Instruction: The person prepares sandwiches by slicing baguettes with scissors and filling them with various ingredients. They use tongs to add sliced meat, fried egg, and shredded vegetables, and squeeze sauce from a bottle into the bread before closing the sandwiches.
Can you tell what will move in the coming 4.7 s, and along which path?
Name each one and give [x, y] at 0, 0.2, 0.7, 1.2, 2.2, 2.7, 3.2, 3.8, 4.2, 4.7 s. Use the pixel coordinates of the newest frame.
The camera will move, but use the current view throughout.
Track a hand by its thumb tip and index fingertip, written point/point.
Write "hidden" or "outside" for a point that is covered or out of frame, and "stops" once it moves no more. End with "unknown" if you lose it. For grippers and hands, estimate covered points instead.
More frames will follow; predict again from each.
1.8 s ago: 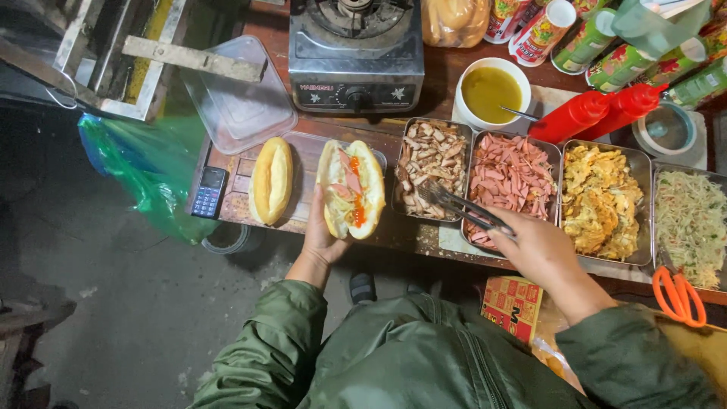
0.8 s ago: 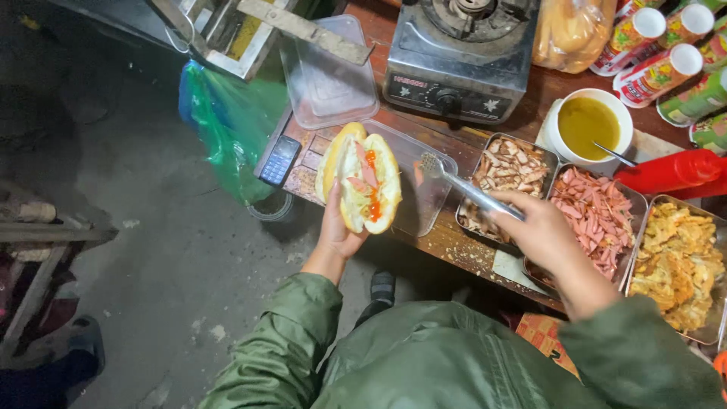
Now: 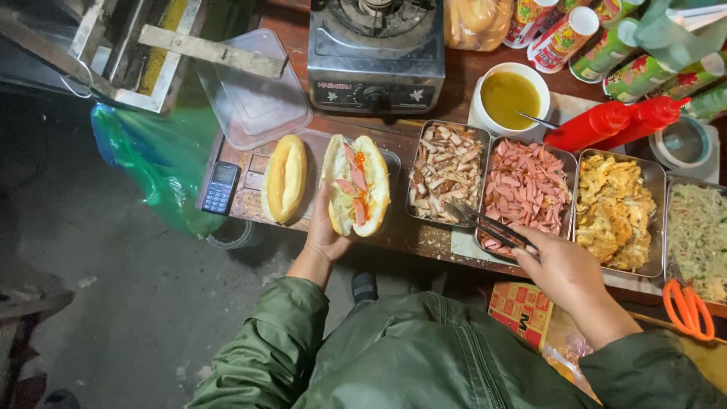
baguette sandwich with ham and red sauce: [356, 185] [366, 190] [383, 193] [398, 196] [381, 198] [384, 199] [395, 197] [398, 194] [391, 194] [407, 186]
metal tongs: [491, 227] [505, 226] [505, 226] [500, 209] [516, 209] [510, 206] [513, 203] [519, 197] [517, 202] [465, 220]
left hand: [324, 182]/[358, 172] [337, 185]/[367, 176] [357, 187]/[388, 183] [373, 190]/[404, 190] [358, 194]/[385, 192] [358, 188]/[388, 195] [372, 190]/[401, 191] [373, 189]/[400, 193] [367, 186]/[395, 189] [380, 179]/[411, 178]
right hand: [517, 254]/[518, 225] [532, 250]/[527, 229] [530, 253]/[528, 231] [535, 243]/[526, 219] [548, 229]/[539, 216] [533, 238]/[532, 214] [551, 233]/[542, 210] [543, 224]/[542, 199] [543, 230]/[541, 213] [502, 245]/[488, 222]

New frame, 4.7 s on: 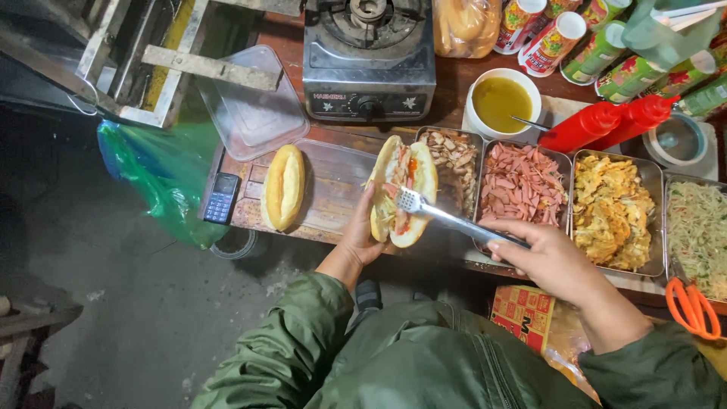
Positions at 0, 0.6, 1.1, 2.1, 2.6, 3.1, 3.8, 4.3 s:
baguette sandwich with ham and red sauce: [403, 191] [394, 192] [394, 200] [333, 174] [331, 189] stops
metal tongs: [460, 223] [519, 188] [524, 204] stops
large clear plastic bag of bread rolls: [570, 352] [570, 352] [570, 352] [570, 352] [570, 352] outside [659, 397] [610, 387]
left hand: [374, 184]/[405, 183] [355, 182]/[398, 180] [381, 185]/[398, 188] [335, 198]/[320, 169] unknown
right hand: [493, 246]/[480, 224] [547, 240]/[546, 206] [460, 221]/[462, 198] [537, 283]/[523, 274] outside [566, 394]/[562, 375] [538, 392]/[554, 394] [508, 379]/[513, 382]

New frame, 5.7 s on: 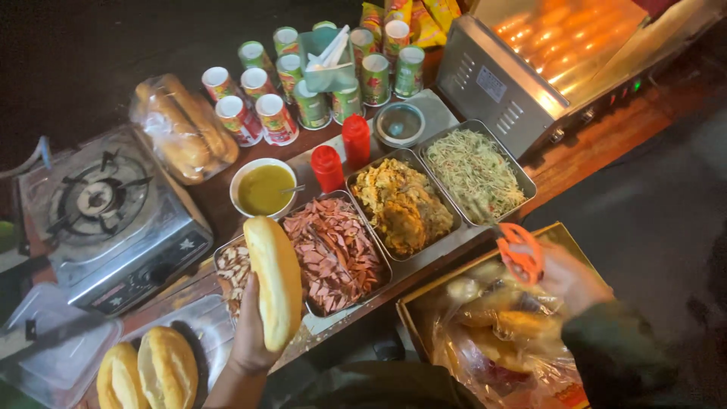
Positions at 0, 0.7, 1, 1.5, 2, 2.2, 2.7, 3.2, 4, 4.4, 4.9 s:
baguette for egg and vegetable sandwich: [274, 282] [182, 228] [145, 240] [153, 250] [216, 288] [220, 310] [250, 300] [236, 315] [255, 269] [270, 286] [241, 314]
orange-handled scissors: [518, 250] [333, 322] [300, 326] [264, 323] [273, 321] [280, 336] [341, 318] [479, 235] [489, 224] stops
left hand: [251, 275]/[286, 264] [144, 234]/[187, 203] [109, 257]/[151, 217] [132, 266]/[174, 236] [197, 304]/[223, 273] [180, 290]/[194, 249] [254, 307]/[258, 252] [210, 278]/[225, 264] [273, 270]/[260, 250] [251, 298]/[257, 294] [220, 301]/[194, 274]
right hand: [506, 251]/[503, 241] [336, 344]/[308, 365] [294, 360]/[278, 384] [232, 358]/[228, 352] [240, 330]/[252, 358] [255, 359]/[265, 379] [323, 328]/[321, 337] [478, 234]/[489, 237] [289, 299]/[261, 238] [304, 280]/[291, 239] [243, 295]/[237, 265]

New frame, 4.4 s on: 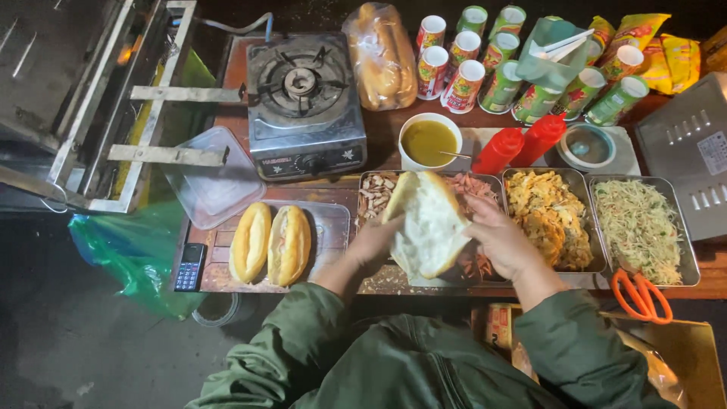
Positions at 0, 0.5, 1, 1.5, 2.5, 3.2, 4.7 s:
baguette for egg and vegetable sandwich: [427, 224] [400, 231] [404, 227] [379, 201] [390, 171] [399, 154] [409, 160]
metal spoon: [454, 155] [454, 155] [454, 155] [454, 155] [457, 137] [456, 144] [449, 132]
left hand: [407, 225]/[408, 225] [392, 212]/[380, 179] [402, 233]/[396, 220] [360, 192]/[381, 197] [372, 156]/[391, 167] [381, 129]/[399, 146] [389, 137]/[412, 151]
right hand: [465, 234]/[466, 194] [412, 217]/[419, 191] [424, 194]/[428, 185] [455, 167]/[451, 173] [471, 152]/[478, 155] [480, 160]/[479, 166] [475, 151]/[476, 158]

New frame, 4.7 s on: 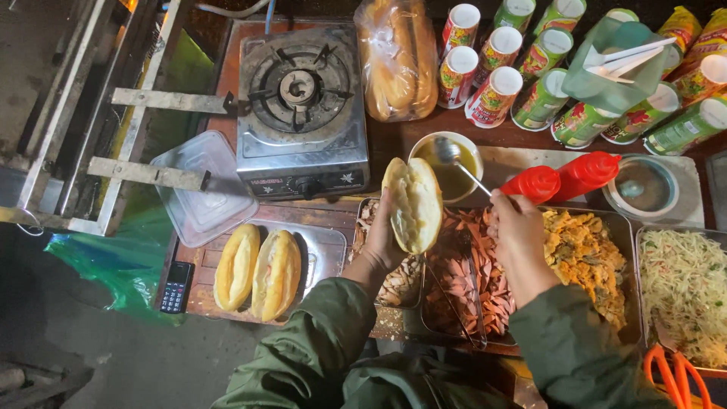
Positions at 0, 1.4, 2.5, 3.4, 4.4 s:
metal tongs: [466, 298] [594, 328] [629, 305] [659, 293] [497, 258]
baguette for egg and vegetable sandwich: [412, 204] [365, 275] [429, 273] [456, 272] [425, 252]
metal spoon: [466, 170] [470, 192] stops
left hand: [387, 181]/[418, 188] [345, 265]/[368, 259] [414, 263]/[430, 260] [444, 261]/[465, 265] [427, 284]/[408, 229]
right hand: [496, 195]/[496, 202] [615, 377]/[624, 362] [676, 353]/[685, 326] [726, 375]/[719, 342] [516, 326]/[512, 295]

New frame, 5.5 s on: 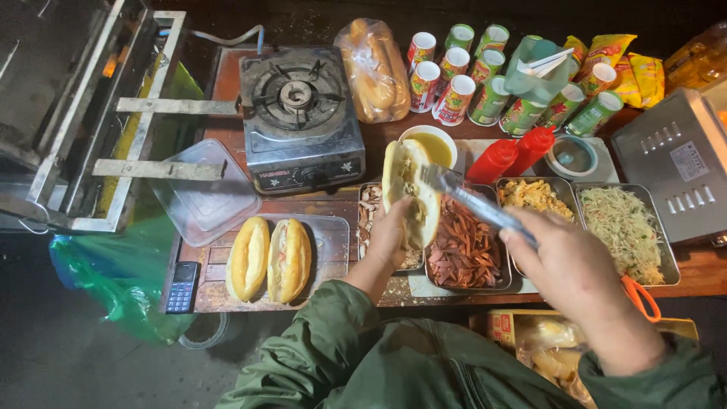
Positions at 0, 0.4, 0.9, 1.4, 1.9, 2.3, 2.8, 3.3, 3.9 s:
metal tongs: [479, 206] [469, 238] [596, 215] [685, 265] [685, 258] [660, 227] [526, 215] [483, 200] [460, 223]
baguette for egg and vegetable sandwich: [411, 195] [409, 196] [426, 211] [440, 203] [464, 201] [476, 196] [451, 181] [430, 178] [407, 181]
left hand: [411, 200]/[406, 188] [405, 196]/[411, 199] [417, 202]/[431, 206] [436, 194]/[437, 194] [463, 192]/[462, 196] [465, 185]/[481, 194] [434, 173]/[451, 174] [411, 174]/[429, 170] [386, 176]/[414, 170]
right hand: [504, 236]/[504, 209] [500, 263]/[492, 240] [615, 243]/[620, 227] [693, 286]/[692, 287] [691, 279]/[691, 280] [684, 268]/[677, 252] [553, 247]/[548, 223] [515, 234]/[514, 208] [487, 256]/[486, 228]

